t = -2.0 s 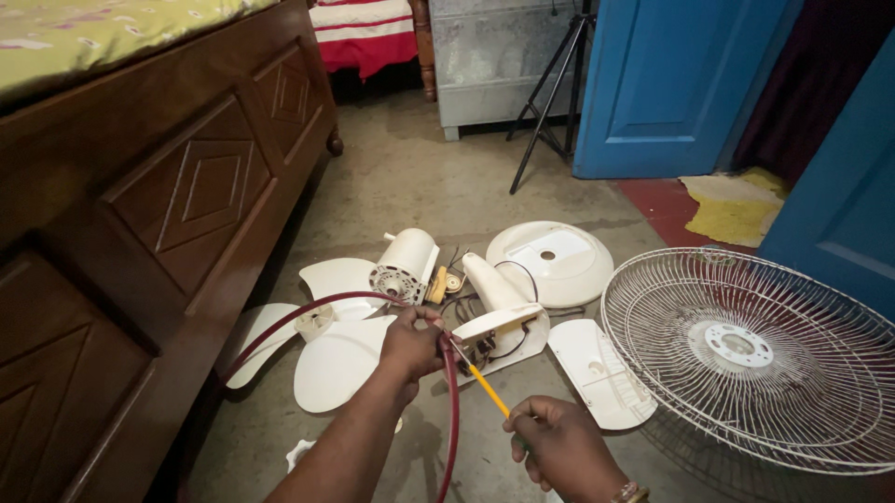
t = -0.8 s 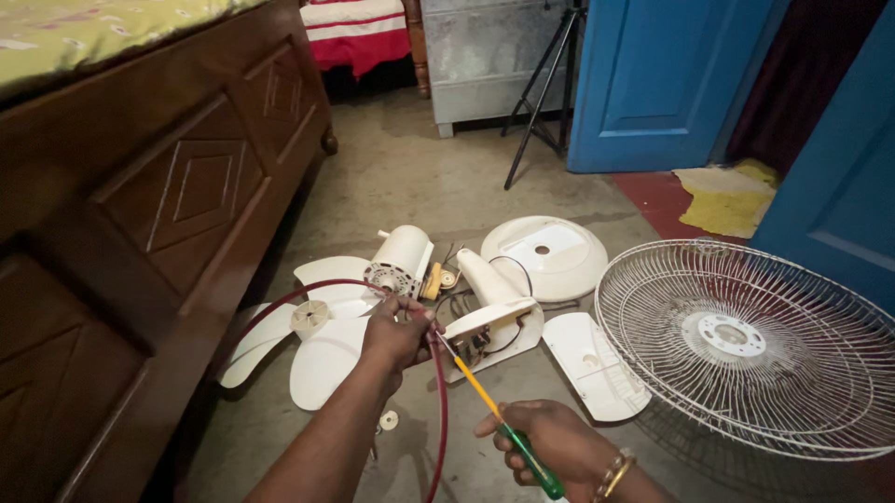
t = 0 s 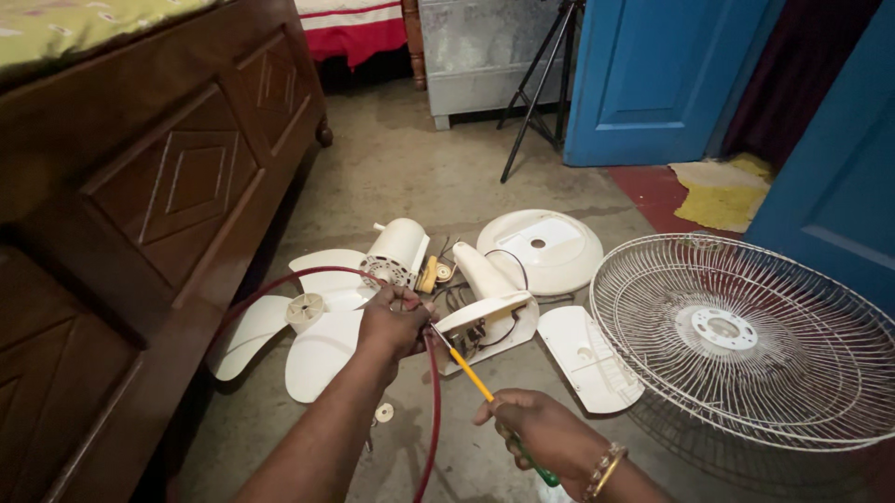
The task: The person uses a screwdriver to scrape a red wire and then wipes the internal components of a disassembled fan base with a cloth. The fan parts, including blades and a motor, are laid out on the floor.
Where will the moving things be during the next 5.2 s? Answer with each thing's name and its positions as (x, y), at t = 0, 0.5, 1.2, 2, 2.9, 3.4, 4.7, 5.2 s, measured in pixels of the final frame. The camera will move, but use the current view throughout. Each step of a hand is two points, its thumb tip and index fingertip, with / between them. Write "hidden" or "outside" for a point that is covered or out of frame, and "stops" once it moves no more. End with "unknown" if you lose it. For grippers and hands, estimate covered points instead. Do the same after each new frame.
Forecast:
yellow screwdriver with green handle: (482, 390) (479, 385) (476, 386) (478, 388) (515, 447) stops
red plastic fan guard ring: (326, 270) (328, 267) (322, 260) (321, 267) (318, 265) (329, 267) (299, 262) (262, 266)
left hand: (432, 308)/(418, 300) (426, 309)/(410, 300) (426, 304)/(408, 295) (423, 306)/(404, 296) (460, 334)/(443, 321) (465, 353)/(454, 354) (454, 386)/(455, 368) (453, 386)/(451, 366)
right hand: (493, 409)/(480, 425) (489, 410)/(475, 409) (483, 409)/(492, 413) (495, 420)/(493, 432) (479, 383)/(478, 372) (483, 373)/(476, 366) (462, 386)/(460, 378) (461, 391)/(458, 376)

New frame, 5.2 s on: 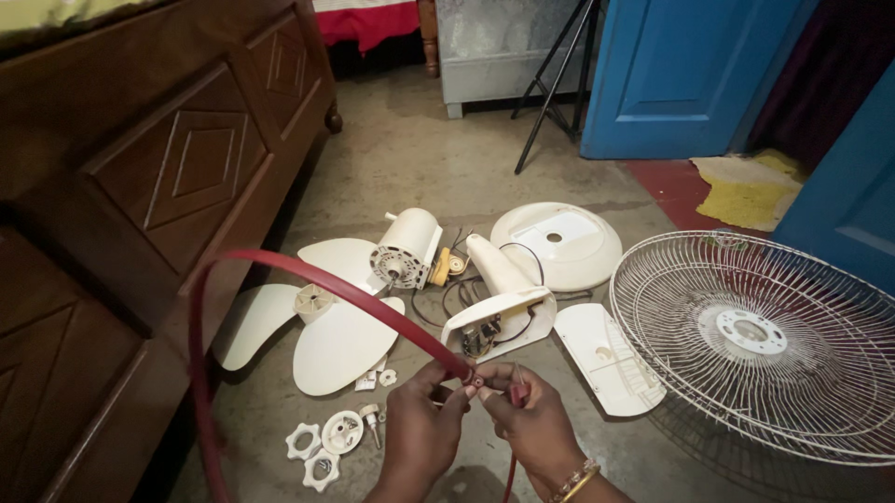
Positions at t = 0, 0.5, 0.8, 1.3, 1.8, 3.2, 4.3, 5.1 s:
red plastic fan guard ring: (273, 258) (323, 262) (342, 260) (347, 286) (355, 296) (355, 271) (349, 275) (331, 284)
left hand: (472, 389)/(469, 368) (477, 370)/(477, 364) (495, 358)/(495, 353) (494, 369)/(499, 364) (532, 394)/(526, 387) (508, 377)/(510, 368) (501, 336)/(508, 334) (488, 380)/(486, 380)
right hand: (479, 395)/(475, 378) (492, 393)/(488, 371) (506, 375)/(493, 358) (525, 369)/(517, 368) (532, 372)/(522, 355) (513, 372)/(511, 360) (522, 360)/(523, 366) (501, 385)/(501, 384)

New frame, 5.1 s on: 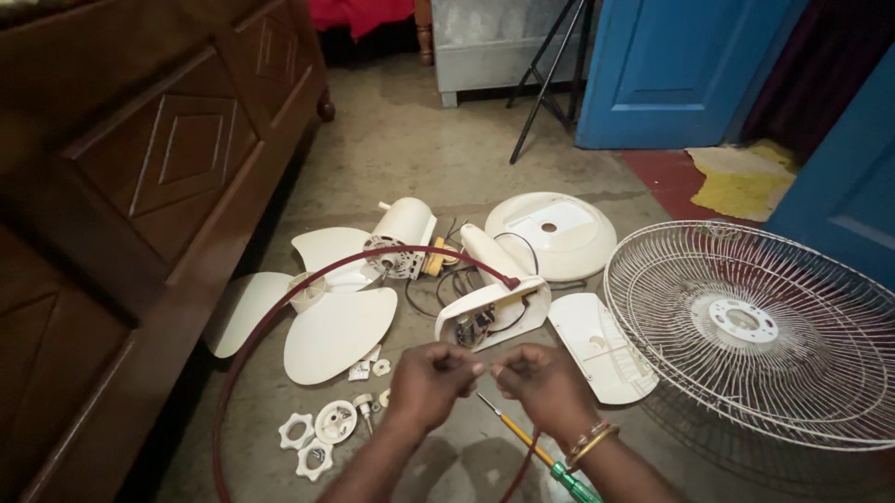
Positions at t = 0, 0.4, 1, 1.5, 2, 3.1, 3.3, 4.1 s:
red plastic fan guard ring: (336, 265) (336, 265) (336, 265) (292, 278) (264, 186) (418, 99) (499, 90) (581, 203)
left hand: (480, 366)/(478, 365) (355, 419)/(356, 414) (326, 439)/(328, 437) (220, 469)/(214, 465) (219, 431)/(210, 416) (412, 173)/(415, 160) (474, 170)/(478, 160) (601, 244)/(598, 229)
right hand: (493, 371)/(493, 369) (470, 410)/(475, 404) (504, 470)/(497, 465) (506, 476)/(517, 472) (521, 454)/(523, 452) (709, 325)/(716, 326) (756, 321)/(767, 323) (731, 321)/(739, 329)

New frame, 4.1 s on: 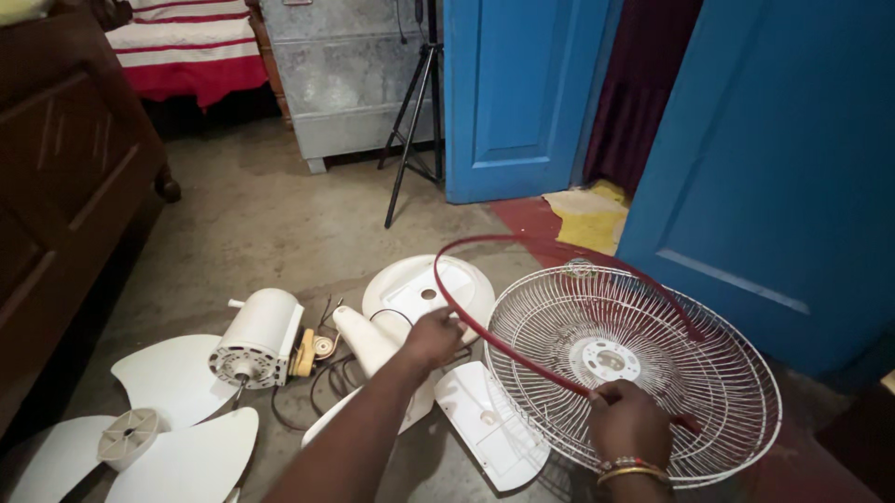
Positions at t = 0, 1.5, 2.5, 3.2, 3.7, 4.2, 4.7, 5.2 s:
red plastic fan guard ring: (441, 284) (436, 316) stops
left hand: (464, 326)/(462, 308) outside outside outside outside outside outside outside
right hand: (591, 396)/(599, 401) (470, 460)/(448, 455) outside outside outside outside outside outside

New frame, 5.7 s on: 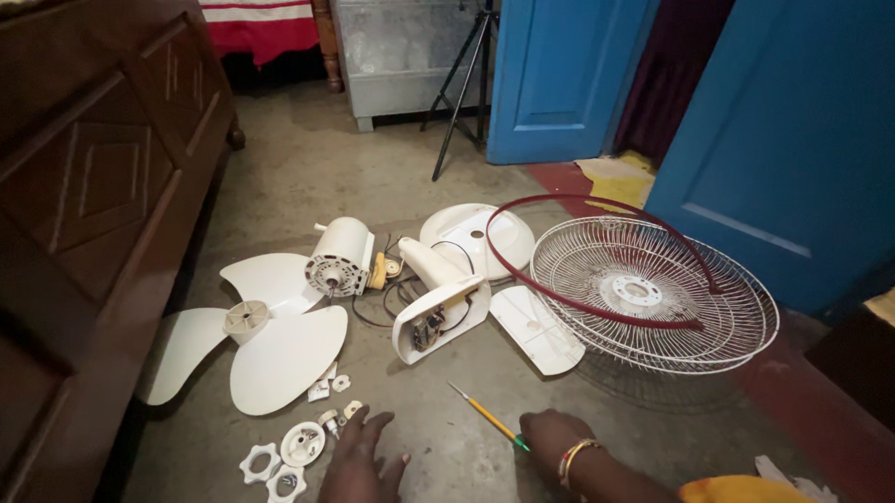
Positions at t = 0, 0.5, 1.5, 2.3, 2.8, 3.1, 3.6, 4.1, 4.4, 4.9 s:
yellow screwdriver with green handle: (501, 426) (591, 422) (605, 436) stops
beige cloth: (786, 476) (786, 476) (763, 460) (452, 354) (444, 372) (441, 396) (471, 273) (439, 292) (467, 279) (459, 286)
left hand: (405, 459)/(390, 412) (406, 456)/(392, 416) (410, 449)/(393, 412) (429, 354)/(428, 343) (418, 339)/(416, 339) (417, 354)/(412, 358) (401, 323)/(393, 306) (398, 326)/(395, 314) stops
right hand: (529, 446)/(532, 438) (616, 430)/(621, 428) (690, 346)/(716, 359) (454, 355)/(455, 318) (445, 342)/(438, 333) (449, 376)/(444, 373) (450, 287)/(465, 255) (435, 312)/(424, 283) (463, 284)/(465, 265) (450, 303)/(441, 284)

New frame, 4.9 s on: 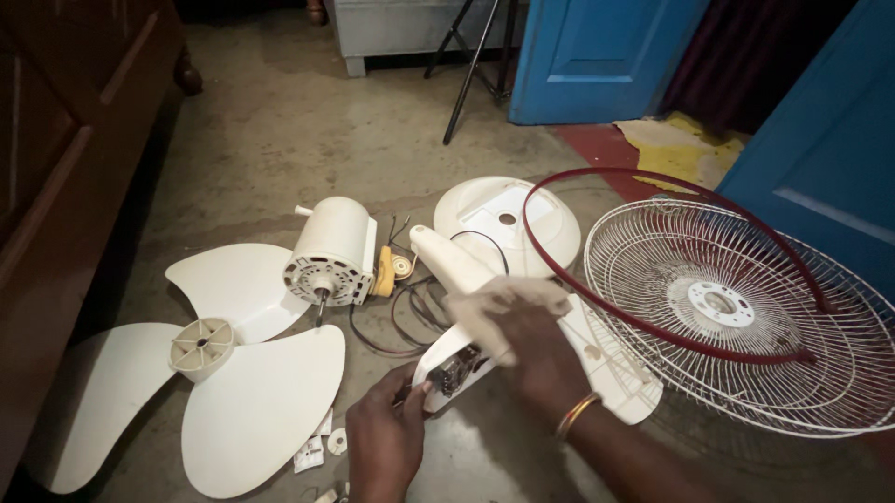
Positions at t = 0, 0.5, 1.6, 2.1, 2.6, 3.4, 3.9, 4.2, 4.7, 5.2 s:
beige cloth: (501, 307) (526, 317) (539, 328) (596, 363) (506, 369) (483, 410) (474, 413) (454, 404) (463, 429) (530, 457)
white fan base with neck and wiring: (461, 300) (474, 307) (480, 307) stops
left hand: (423, 385)/(418, 363) (421, 384)/(429, 345) stops
right hand: (499, 344)/(484, 314) (515, 342)/(545, 309) (496, 365)/(503, 331) (595, 364)/(593, 359) (490, 424)/(495, 371) (461, 437)/(483, 406) (416, 450)/(438, 411) (426, 416)/(427, 414) (476, 405)/(458, 394) (562, 409)/(560, 402)

